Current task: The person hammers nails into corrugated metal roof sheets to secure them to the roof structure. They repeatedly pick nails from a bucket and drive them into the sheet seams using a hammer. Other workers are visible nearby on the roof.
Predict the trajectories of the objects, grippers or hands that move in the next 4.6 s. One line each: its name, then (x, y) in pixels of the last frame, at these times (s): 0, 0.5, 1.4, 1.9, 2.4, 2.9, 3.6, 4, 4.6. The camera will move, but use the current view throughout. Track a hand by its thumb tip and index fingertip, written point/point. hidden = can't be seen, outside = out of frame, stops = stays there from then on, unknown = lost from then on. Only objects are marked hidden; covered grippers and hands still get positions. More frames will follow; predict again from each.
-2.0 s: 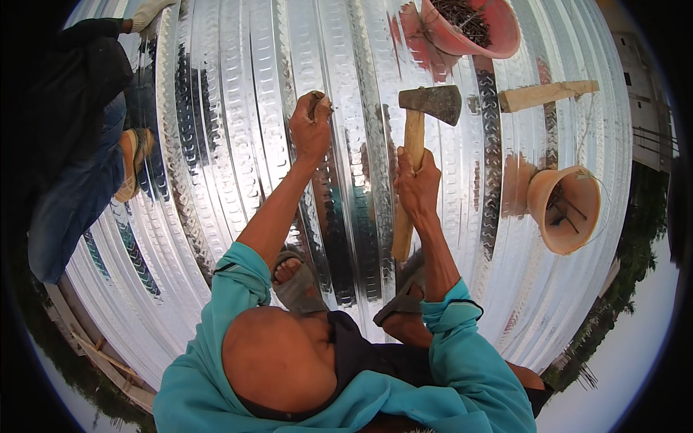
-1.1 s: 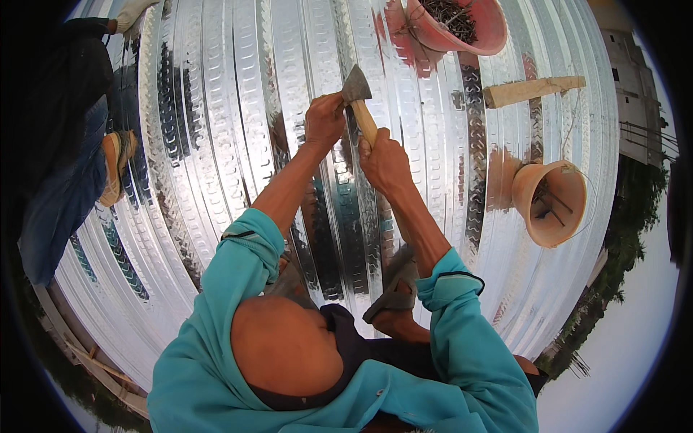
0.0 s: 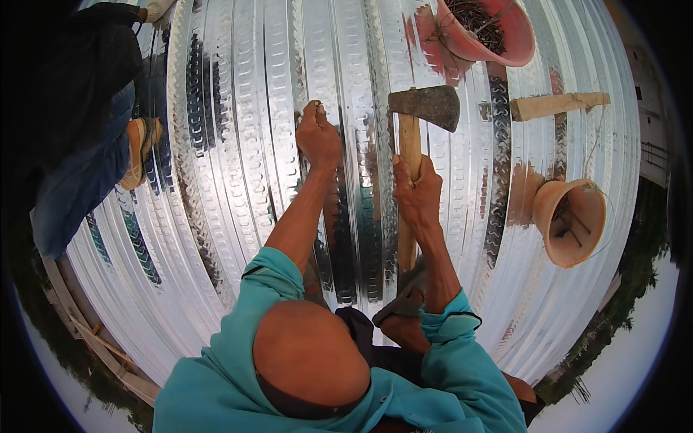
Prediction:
hatchet with wooden handle: (410, 149) (403, 142) (349, 108) (349, 118) (500, 253) (423, 217) (423, 224) stops
steel nail: (318, 104) (309, 105) (307, 107) (310, 107) (331, 96) (482, 138) hidden hidden hidden
left hand: (320, 108)/(318, 101) (308, 107)/(306, 103) (316, 109)/(312, 101) (304, 107)/(302, 101) (311, 84)/(312, 80) (450, 124)/(454, 120) (417, 148)/(421, 143) (418, 154)/(423, 150) (408, 147)/(411, 142)
right hand: (396, 157)/(403, 166) (388, 156)/(398, 158) (342, 127)/(360, 120) (344, 137)/(364, 136) (483, 268)/(494, 262) (407, 220)/(416, 215) (535, 204)/(535, 203) (532, 203)/(531, 204) (530, 218)/(530, 218)

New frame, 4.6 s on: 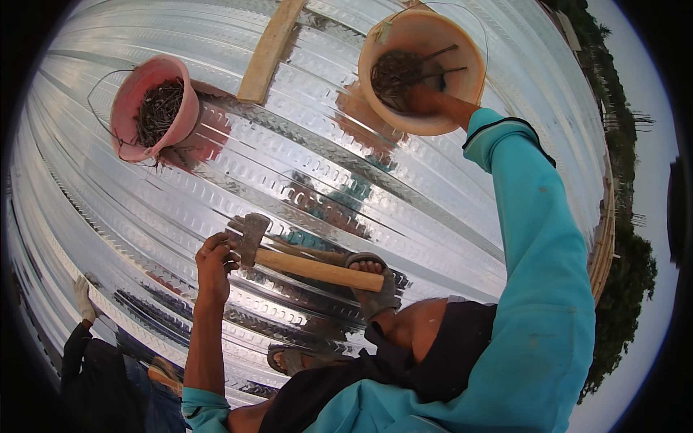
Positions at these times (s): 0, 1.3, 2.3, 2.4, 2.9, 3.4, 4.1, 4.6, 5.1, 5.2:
hatchet with wooden handle: (299, 266) (301, 253) (191, 256) (206, 253) (211, 250) (212, 251) (138, 258) (156, 246) (199, 248) (220, 260)
steel nail: hidden (184, 281) (190, 250) (191, 246) (189, 253) (191, 255) (191, 255) (191, 255) (191, 255) hidden
left hand: (227, 246)/(230, 234) (196, 265)/(194, 262) (199, 232)/(202, 230) (201, 231)/(203, 229) (206, 242)/(197, 239) (216, 253)/(199, 257) stops
right hand: (408, 105)/(411, 104) (315, 273)/(314, 247) (221, 270)/(194, 246) (231, 267)/(209, 243) (230, 260)/(208, 233) (226, 259)/(206, 233) (181, 271)/(145, 249) (198, 272)/(169, 250) (226, 266)/(202, 245) (231, 265)/(214, 241)

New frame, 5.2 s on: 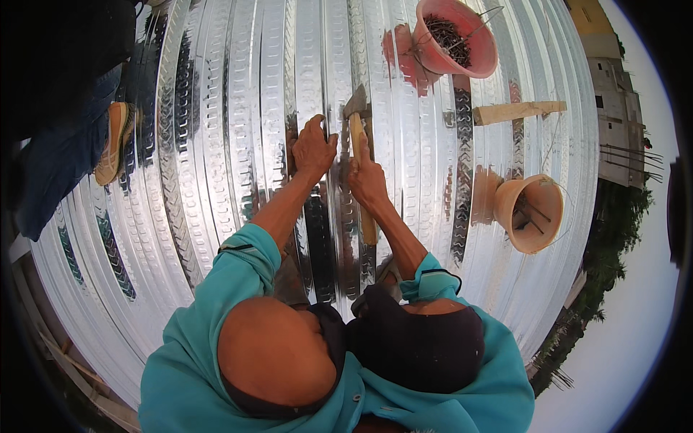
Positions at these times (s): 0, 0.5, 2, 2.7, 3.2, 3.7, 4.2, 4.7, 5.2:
hatchet with wooden handle: (358, 143) (359, 139) (415, 150) (366, 118) (360, 140) (356, 142) (358, 145) stops
steel nail: hidden hidden (364, 111) (343, 110) (342, 114) (340, 124) stops
left hand: (335, 135)/(321, 117) (330, 137)/(315, 118) (329, 95)/(324, 89) (335, 109)/(331, 104) (333, 107)/(332, 101) (335, 156)/(320, 124) (337, 164)/(321, 135) stops
right hand: (354, 155)/(370, 129) (351, 150)/(370, 122) (399, 176)/(419, 144) (356, 141)/(371, 124) (352, 164)/(365, 150) (349, 159)/(360, 157) (353, 146)/(365, 143) (351, 156)/(365, 153) (350, 150)/(361, 150)

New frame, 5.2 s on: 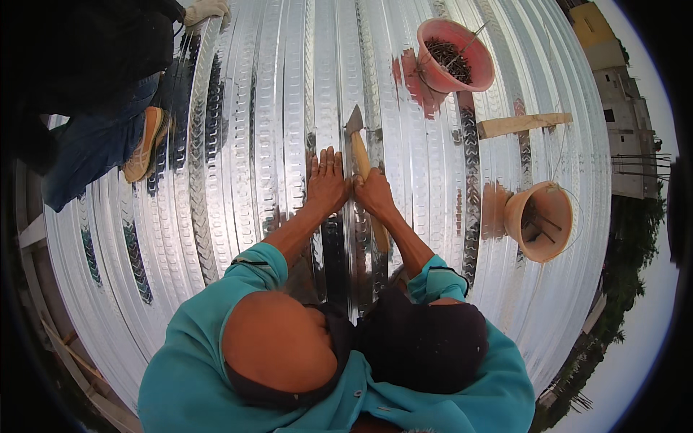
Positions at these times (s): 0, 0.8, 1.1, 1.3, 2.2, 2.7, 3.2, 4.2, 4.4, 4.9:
hatchet with wooden handle: (362, 158) (447, 90) (361, 142) (432, 95) (390, 108) (396, 175) (415, 244) stops
handful of steel nails: hidden hidden hidden hidden hidden hidden hidden (519, 230) (535, 233) (536, 222)
left hand: (350, 176)/(334, 152) (340, 181)/(326, 156) (345, 176)/(330, 151) (340, 181)/(325, 156) (338, 182)/(324, 156) (333, 158)/(322, 143) (417, 136)/(413, 127) (427, 160)/(424, 154) (503, 191)/(495, 195) (537, 205)/(544, 218)
right hand: (357, 161)/(369, 162) (382, 118)/(397, 119) (356, 156)/(368, 159) (378, 120)/(392, 122) (359, 135)/(372, 141) (386, 197)/(390, 200) (480, 220)/(480, 219) (521, 228)/(519, 226) (535, 233)/(532, 232) (541, 232)/(539, 220)

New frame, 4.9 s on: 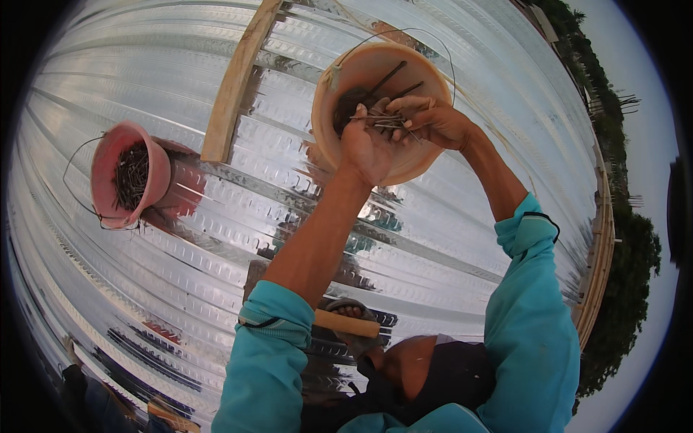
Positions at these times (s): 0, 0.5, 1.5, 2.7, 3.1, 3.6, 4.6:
hatchet with wooden handle: (323, 318) (323, 318) (323, 318) (323, 318) (287, 300) (222, 333) (171, 349)
handful of steel nails: (383, 120) (371, 116) (363, 125) (189, 228) (174, 380) (175, 340) (176, 338)
steel nail: hidden hidden hidden hidden (173, 390) (177, 345) (176, 344)
left hand: (356, 103)/(385, 100) (344, 99)/(366, 93) (344, 100)/(369, 96) (195, 208)/(212, 206) (167, 371)/(168, 364) (181, 327)/(177, 324) (183, 327)/(180, 323)
right hand: (404, 122)/(384, 109) (405, 119)/(392, 102) (368, 130)/(367, 132) (327, 283)/(321, 262) (305, 314)/(300, 300) (245, 343)/(240, 329) (193, 348)/(169, 327)

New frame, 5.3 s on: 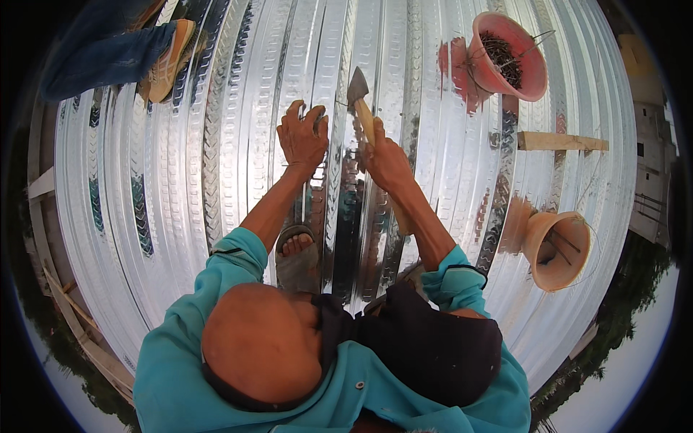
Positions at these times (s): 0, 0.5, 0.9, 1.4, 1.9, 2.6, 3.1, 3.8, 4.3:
hatchet with wooden handle: (367, 124) (374, 127) (398, 109) (380, 120) (363, 138) (389, 85) (393, 94) (552, 78) (553, 80)
handful of steel nails: (304, 117) (309, 117) (306, 119) (305, 117) (308, 115) (300, 120) (302, 119) (268, 154) (196, 170)
left hand: (324, 120)/(321, 109) (325, 120)/(323, 110) (324, 121)/(324, 111) (326, 123)/(325, 112) (323, 125)/(322, 113) (319, 123)/(319, 112) (319, 124)/(319, 113) (264, 151)/(269, 133) (211, 167)/(195, 157)
right hand: (370, 143)/(388, 113) (374, 146)/(391, 116) (369, 138)/(399, 110) (366, 149)/(391, 125) (367, 145)/(388, 124) (373, 114)/(407, 91) (368, 126)/(400, 105) (539, 70)/(541, 64) (553, 62)/(547, 61)

